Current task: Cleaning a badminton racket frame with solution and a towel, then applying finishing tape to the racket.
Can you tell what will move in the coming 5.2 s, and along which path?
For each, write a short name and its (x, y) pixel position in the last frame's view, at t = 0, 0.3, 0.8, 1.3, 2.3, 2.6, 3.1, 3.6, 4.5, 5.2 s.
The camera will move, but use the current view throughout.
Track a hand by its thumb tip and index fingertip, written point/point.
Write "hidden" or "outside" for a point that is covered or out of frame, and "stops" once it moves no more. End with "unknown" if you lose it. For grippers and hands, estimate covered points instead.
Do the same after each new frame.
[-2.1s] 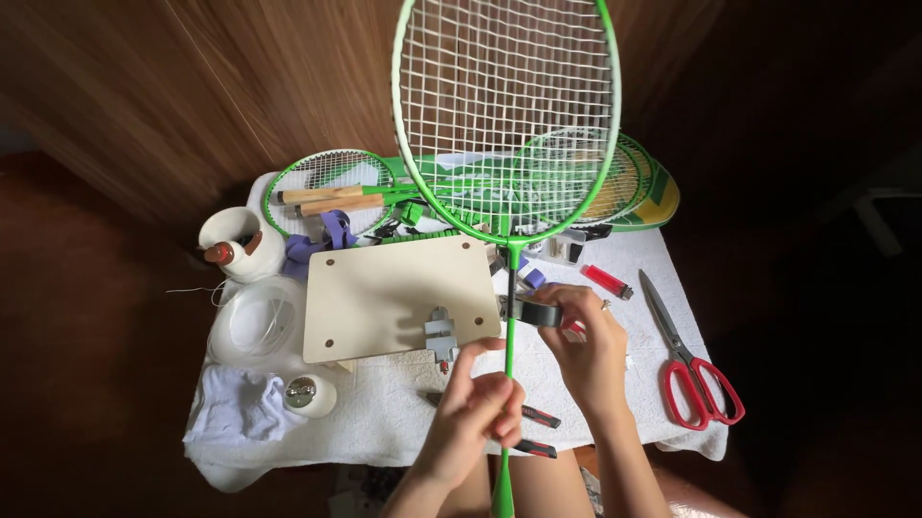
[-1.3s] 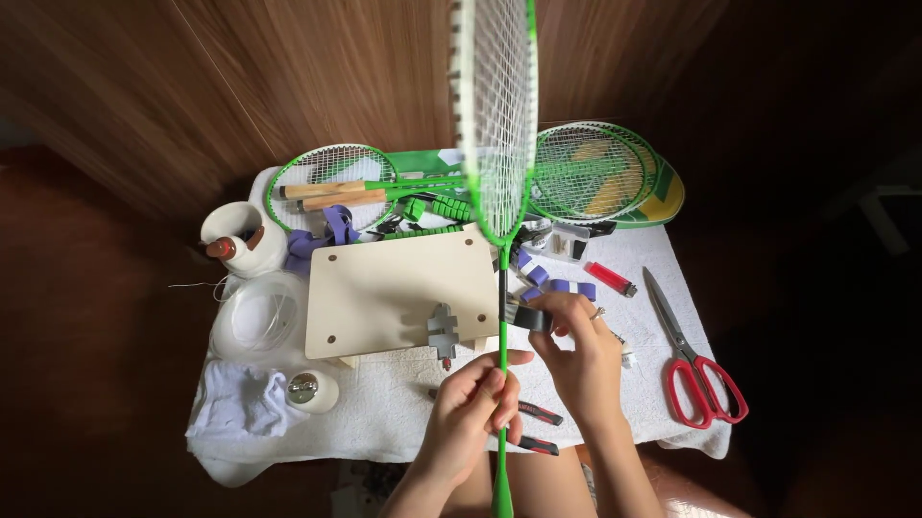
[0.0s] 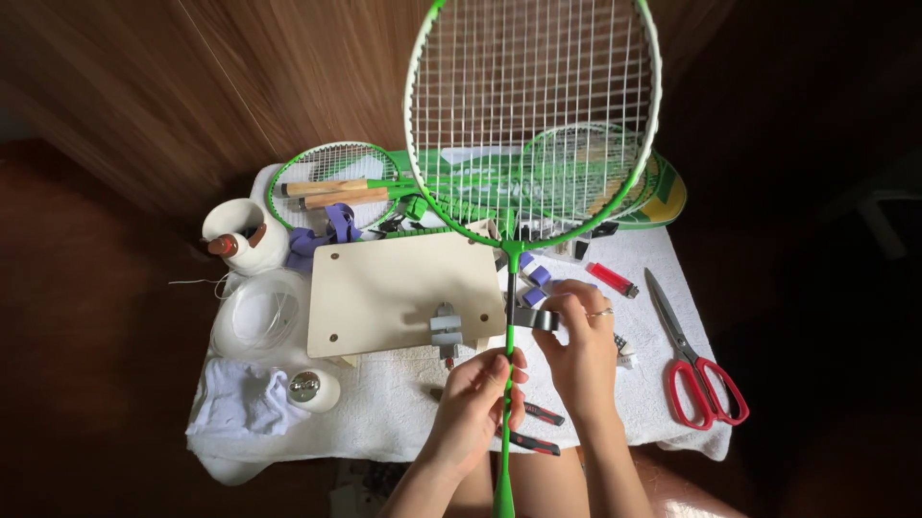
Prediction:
green and white badminton racket: (514, 248) (509, 241) (489, 234) (483, 230) (501, 230) (501, 232) (492, 238) (496, 241) (517, 236) (496, 235)
roll of black tape: (543, 317) (563, 318) (574, 324) (549, 311) (578, 336) (596, 330) (575, 323) (579, 325) (575, 325) (545, 326)
left hand: (504, 358)/(523, 368) (501, 356)/(524, 359) (506, 368)/(501, 343) (486, 356)/(505, 360) (514, 359)/(500, 361) (508, 364)/(512, 359) (487, 366)/(507, 378) (503, 365)/(512, 365) (519, 383)/(526, 370) (505, 363)/(508, 359)
right hand: (538, 328)/(548, 307) (556, 322)/(564, 311) (565, 332)/(576, 319) (555, 328)/(560, 304) (578, 340)/(592, 327) (589, 334)/(607, 321) (574, 331)/(587, 318) (577, 332)/(590, 319) (572, 334)/(585, 320) (548, 342)/(555, 317)

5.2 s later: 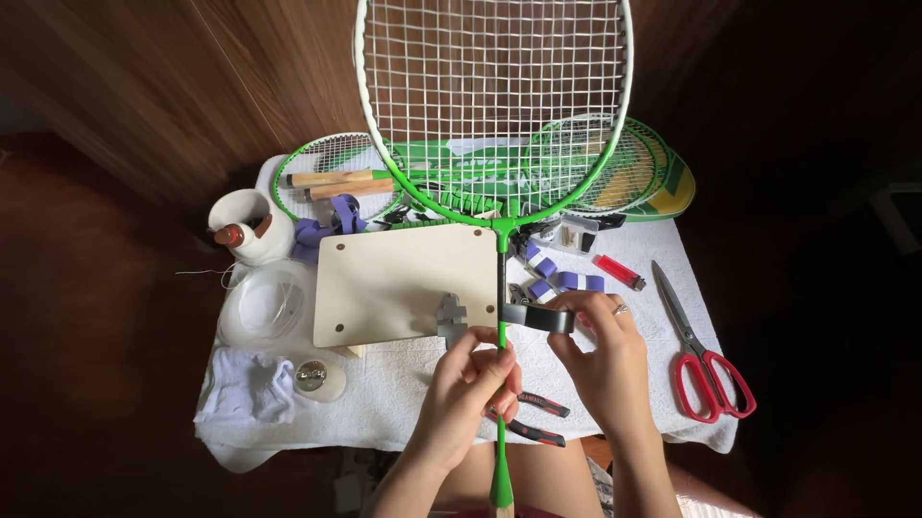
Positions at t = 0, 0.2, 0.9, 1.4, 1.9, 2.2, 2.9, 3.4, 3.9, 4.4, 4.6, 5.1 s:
green and white badminton racket: (503, 226) (498, 228) (502, 224) (509, 226) (516, 223) (506, 219) (501, 212) (490, 230) (480, 224) (473, 224) (470, 221) (475, 228)
roll of black tape: (550, 318) (548, 320) (555, 318) (552, 319) (553, 315) (550, 314) (543, 310) (548, 331) (549, 340) (551, 344) (546, 346) (549, 338)
left hand: (510, 354)/(513, 351) (503, 351)/(512, 354) (504, 352)/(517, 359) (504, 357)/(523, 363) (513, 359)/(526, 359) (504, 355)/(521, 358) (497, 330)/(508, 334) (492, 366)/(503, 378) (483, 363)/(504, 363) (477, 363)/(499, 349) (472, 358)/(492, 353) (467, 361)/(489, 369)
right hand: (553, 335)/(561, 309) (550, 336)/(559, 309) (554, 333)/(562, 311) (553, 333)/(560, 310) (550, 327)/(559, 308) (551, 335)/(558, 316) (548, 330)/(550, 303) (554, 348)/(561, 320) (554, 363)/(560, 332) (557, 365)/(563, 339) (550, 367)/(556, 339) (553, 354)/(559, 326)

